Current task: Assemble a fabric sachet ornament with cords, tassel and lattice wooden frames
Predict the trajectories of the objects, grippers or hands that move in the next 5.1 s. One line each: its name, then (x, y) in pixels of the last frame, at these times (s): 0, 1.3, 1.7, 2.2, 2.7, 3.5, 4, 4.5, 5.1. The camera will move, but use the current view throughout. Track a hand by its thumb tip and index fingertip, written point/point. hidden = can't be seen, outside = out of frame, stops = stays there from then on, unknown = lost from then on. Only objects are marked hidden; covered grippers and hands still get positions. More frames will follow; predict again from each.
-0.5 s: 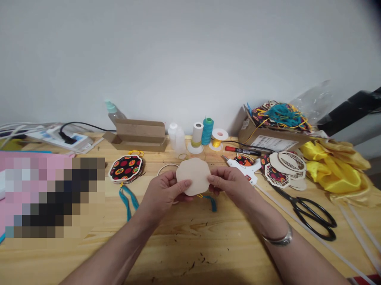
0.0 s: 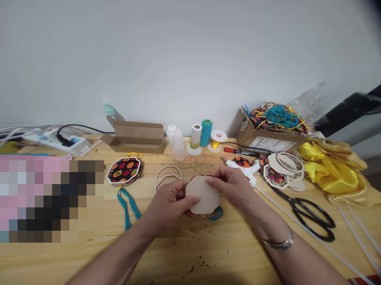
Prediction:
wood-backed sachet ornament with teal tassel: (202, 195) (206, 202) (201, 197) (192, 181) (186, 177) (183, 173) stops
white hot glue gun: (243, 171) (243, 171) (243, 171) (240, 172) (246, 164) (241, 177) (235, 184) (232, 190) (232, 189)
left hand: (201, 198)/(200, 195) (201, 206)/(207, 191) (199, 201)/(202, 184) (189, 185)/(188, 168) (184, 181)/(183, 166) (181, 177)/(180, 165) stops
right hand: (207, 179)/(209, 182) (205, 183)/(210, 187) (211, 172)/(210, 181) (251, 172)/(238, 167) (252, 169)/(241, 165) (231, 186)/(236, 187) (225, 191)/(237, 197) (221, 196)/(231, 197) (224, 193)/(231, 195)

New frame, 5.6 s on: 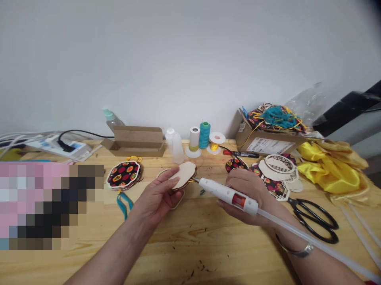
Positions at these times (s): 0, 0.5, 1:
white hot glue gun: (229, 196) (232, 196) (224, 202)

